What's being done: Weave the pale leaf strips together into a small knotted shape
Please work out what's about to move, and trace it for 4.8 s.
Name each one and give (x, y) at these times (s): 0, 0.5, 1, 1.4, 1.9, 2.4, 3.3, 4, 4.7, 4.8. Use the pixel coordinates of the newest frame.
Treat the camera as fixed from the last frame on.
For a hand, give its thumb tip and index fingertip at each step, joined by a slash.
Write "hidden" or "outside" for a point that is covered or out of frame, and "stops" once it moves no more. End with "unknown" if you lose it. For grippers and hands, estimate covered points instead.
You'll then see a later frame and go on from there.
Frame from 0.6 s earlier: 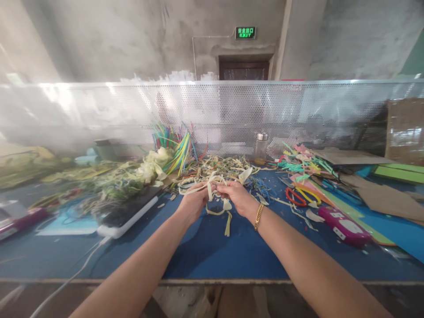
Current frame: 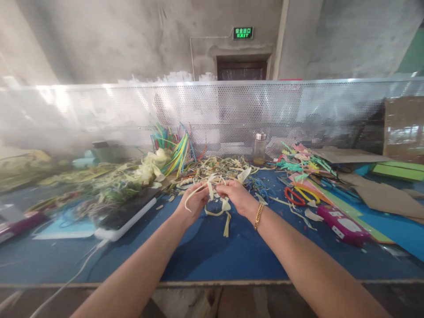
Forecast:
left hand: (216, 189)/(214, 188) (216, 189)/(215, 184) (206, 179)/(206, 180) (212, 185)/(212, 184) (215, 189)/(212, 184) (213, 186)/(208, 181) (211, 187)/(208, 179) (209, 184)/(205, 179) (213, 187)/(211, 184) (212, 186)/(211, 184)
right hand: (216, 189)/(222, 195) (215, 189)/(219, 192) (219, 186)/(222, 186) (230, 177)/(227, 174) (217, 186)/(215, 186) (220, 187)/(219, 183) (219, 185)/(220, 187) (218, 184)/(217, 187) (215, 187)/(216, 189) (216, 186)/(217, 187)

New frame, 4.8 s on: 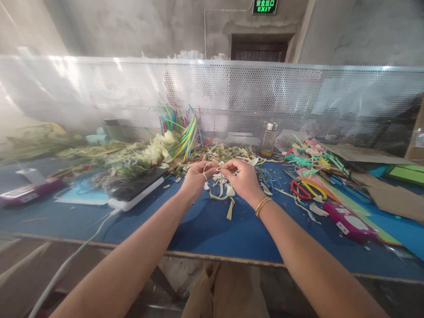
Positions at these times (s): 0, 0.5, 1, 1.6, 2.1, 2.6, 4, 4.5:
right hand: (222, 170)/(224, 172) (224, 169)/(227, 172) (224, 170)/(225, 171) (217, 174)/(217, 177) (224, 168)/(226, 171) (223, 167)/(224, 170) (224, 171)/(225, 173) (222, 173)/(217, 162)

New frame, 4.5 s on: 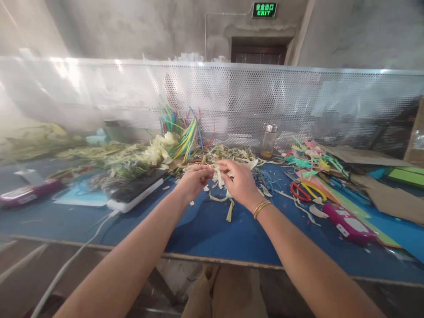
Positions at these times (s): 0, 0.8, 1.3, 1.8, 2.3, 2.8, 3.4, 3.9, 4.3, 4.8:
left hand: (215, 172)/(212, 171) (223, 180)/(219, 171) (221, 174)/(223, 173) (219, 171)/(219, 170) (218, 169)/(217, 168) (213, 165)/(211, 167) (217, 169)/(217, 169) stops
right hand: (222, 175)/(216, 164) (222, 175)/(223, 174) (224, 169)/(227, 174) (221, 169)/(224, 173) (221, 169)/(222, 169) (221, 175)/(218, 169) (218, 174)/(217, 183) (221, 178)/(219, 185) (221, 173)/(220, 181) (220, 172)/(221, 182)

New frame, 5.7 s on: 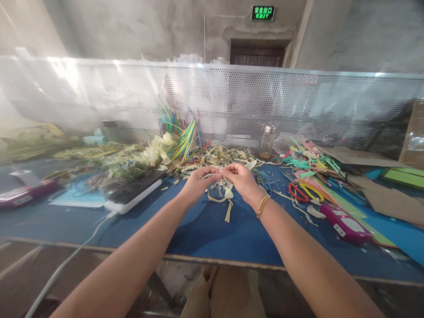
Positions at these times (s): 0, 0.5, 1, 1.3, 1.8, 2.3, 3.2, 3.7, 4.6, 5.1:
pale leaf strips woven into a knot: (221, 172) (224, 179) (224, 176) (218, 167) (219, 168) (212, 176) (218, 170) stops
left hand: (222, 175)/(222, 175) (225, 183)/(224, 182) (223, 180)/(221, 177) (215, 169)/(216, 166) (217, 169)/(217, 170) (217, 177)/(219, 176) (221, 175)/(221, 175) (222, 175)/(222, 178) (221, 174)/(221, 172) (219, 173)/(219, 175)
right hand: (220, 171)/(224, 172) (229, 165)/(232, 169) (240, 155)/(239, 164) (226, 168)/(224, 171) (224, 168)/(225, 173) (216, 175)/(214, 177) (231, 160)/(228, 166) (220, 171)/(221, 173) (221, 172)/(223, 176) (223, 174)/(226, 178)

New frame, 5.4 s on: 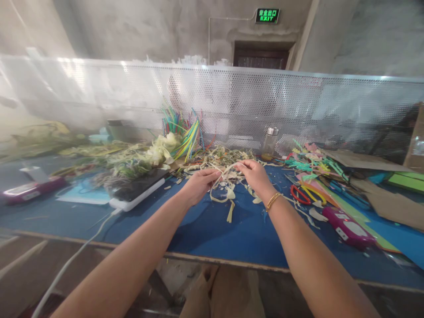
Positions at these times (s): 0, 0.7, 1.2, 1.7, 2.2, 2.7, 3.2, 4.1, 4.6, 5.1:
left hand: (222, 174)/(223, 177) (228, 187)/(226, 187) (224, 175)/(221, 178) (222, 173)/(221, 171) (220, 171)/(215, 173) (222, 174)/(220, 169) (221, 173)/(217, 175) (218, 171)/(222, 171) (206, 168)/(213, 176) (209, 170)/(211, 177)
right hand: (236, 165)/(234, 168) (224, 177)/(225, 178) (235, 162)/(234, 167) (221, 178)/(225, 185) (224, 178)/(228, 186) (224, 180)/(227, 187) (224, 181)/(227, 187) (224, 179)/(227, 183) (227, 180)/(229, 186) (229, 179)/(229, 182)

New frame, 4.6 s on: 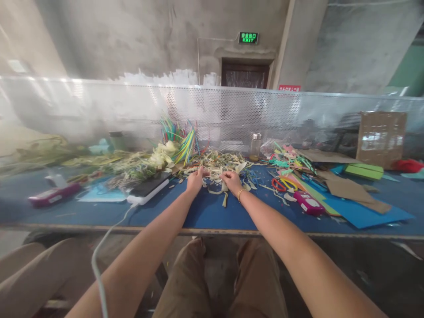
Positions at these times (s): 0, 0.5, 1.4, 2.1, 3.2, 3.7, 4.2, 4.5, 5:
left hand: (203, 167)/(209, 174) (206, 169)/(207, 175) (218, 178)/(219, 175) stops

